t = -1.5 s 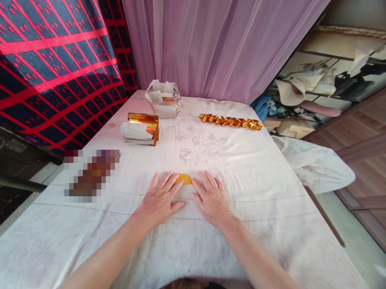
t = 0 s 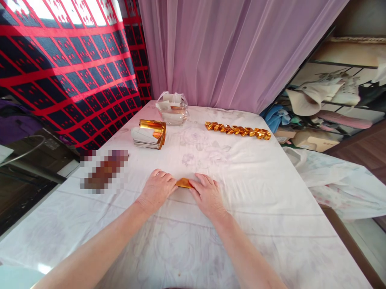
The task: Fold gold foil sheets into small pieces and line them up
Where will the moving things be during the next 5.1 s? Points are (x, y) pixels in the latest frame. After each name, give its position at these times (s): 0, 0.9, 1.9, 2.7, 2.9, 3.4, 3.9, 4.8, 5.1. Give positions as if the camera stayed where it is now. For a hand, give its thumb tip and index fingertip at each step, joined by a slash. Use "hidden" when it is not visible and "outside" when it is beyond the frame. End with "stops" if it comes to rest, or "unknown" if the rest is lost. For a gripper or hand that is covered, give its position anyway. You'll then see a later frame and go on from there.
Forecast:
folded gold foil piece: (184, 184) (193, 175) (184, 181) (191, 172) (192, 172) (193, 176) (192, 179) (192, 173) (193, 172)
left hand: (176, 185)/(172, 186) (187, 174)/(188, 172) (189, 168)/(184, 173) (189, 179)/(186, 183) (190, 179)/(187, 182) (186, 183)/(185, 186) (182, 183)/(183, 184) (182, 174)/(184, 171) (182, 174)/(184, 170)
right hand: (192, 187)/(188, 181) (199, 173)/(197, 177) (192, 180)/(191, 187) (192, 181)/(194, 185) (192, 181)/(195, 187) (207, 170)/(204, 171) (199, 174)/(196, 176) (199, 177)/(197, 174) (201, 178)/(197, 172)

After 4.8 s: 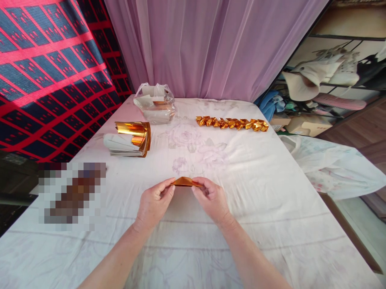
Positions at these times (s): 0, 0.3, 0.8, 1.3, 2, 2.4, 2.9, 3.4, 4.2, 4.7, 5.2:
folded gold foil piece: (185, 182) (186, 181) (186, 179) (183, 179) (184, 183) (185, 185) (185, 188) stops
left hand: (173, 187)/(175, 180) (173, 186)/(176, 179) (173, 185)/(175, 179) (170, 186)/(173, 180) (173, 183)/(175, 182) (172, 185)/(174, 184) (172, 186)/(174, 189) (173, 186)/(175, 191) (175, 187)/(175, 192) (175, 188)/(176, 195) (173, 188)/(172, 196)
right hand: (194, 187)/(191, 182) (196, 188)/(190, 179) (197, 184)/(192, 178) (196, 185)/(190, 179) (197, 185)/(195, 191) (196, 186)/(195, 193) (197, 187)/(197, 198) stops

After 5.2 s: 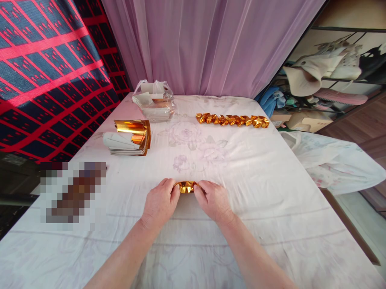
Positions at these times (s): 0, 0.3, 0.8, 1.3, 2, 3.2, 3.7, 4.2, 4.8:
folded gold foil piece: (187, 187) (188, 187) (189, 186) (187, 187) (188, 186) (193, 182) (193, 184) (191, 181) (189, 123)
left hand: (174, 186)/(174, 194) (175, 187)/(174, 196) (177, 186)/(175, 195) (176, 184)/(173, 195) (176, 185)/(175, 194) (172, 177)/(171, 187) (171, 177)/(170, 187) (169, 175)/(170, 184) (160, 159)/(159, 169)
right hand: (198, 185)/(200, 195) (201, 184)/(201, 194) (200, 186)/(202, 197) (199, 187)/(202, 199) (199, 185)/(201, 198) (210, 178)/(208, 186) (207, 180)/(208, 189) (203, 181)/(204, 186) (194, 131)/(195, 136)

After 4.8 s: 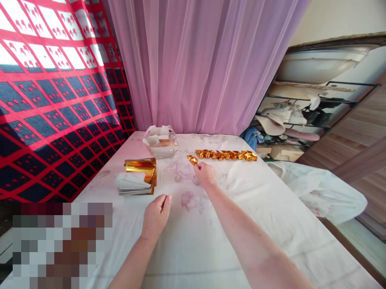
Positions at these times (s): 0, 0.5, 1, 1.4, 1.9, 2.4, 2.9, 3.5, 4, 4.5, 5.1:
smartphone in dark red case: (71, 250) (71, 250) (71, 250) (71, 250) (79, 242) (81, 240) (84, 236) (75, 239) (80, 236) stops
left hand: (169, 197)/(168, 208) (170, 197)/(168, 210) (169, 196)/(168, 208) (132, 216)/(128, 210) (97, 232)/(76, 229) (89, 222)/(93, 217) (73, 218)/(97, 214) (72, 219)/(97, 217) (81, 216)/(99, 218) (96, 224)/(83, 218) (96, 225)/(81, 219)
right hand: (197, 166)/(197, 170) (193, 163)/(197, 160) (194, 163)/(195, 169) (204, 176)/(207, 186) (205, 179)/(209, 189) stops

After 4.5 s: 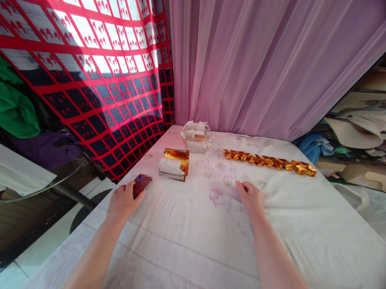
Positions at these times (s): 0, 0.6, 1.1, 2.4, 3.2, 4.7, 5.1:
gold foil sheet with white back: hidden hidden hidden (174, 161) (174, 161) (177, 162) (204, 175)
left hand: (142, 191)/(134, 184) (141, 192)/(132, 184) (166, 182)/(163, 168) (169, 178)/(167, 168) stops
right hand: (236, 181)/(240, 191) (237, 181)/(240, 191) (235, 180)/(239, 192) (200, 177)/(194, 173) (182, 175)/(178, 175) (186, 176)/(182, 179) (211, 188)/(209, 192)

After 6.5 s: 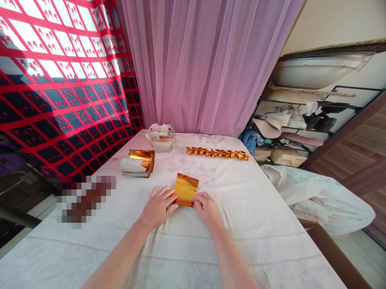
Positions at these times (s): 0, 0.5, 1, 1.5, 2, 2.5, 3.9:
gold foil sheet with white back: (185, 190) (185, 189) (184, 190) (178, 189) (175, 197) (176, 200) (180, 209)
left hand: (176, 205)/(178, 198) (172, 203)/(176, 201) (169, 199)/(172, 197) (161, 194)/(162, 191) (158, 194)/(161, 184) (166, 199)/(167, 187) (177, 217)/(180, 203)
right hand: (198, 201)/(191, 202) (198, 201)/(190, 199) (194, 204)/(189, 200) (196, 200)/(192, 202) (189, 203)/(188, 209) (190, 203)/(189, 204) (195, 203)/(192, 200)

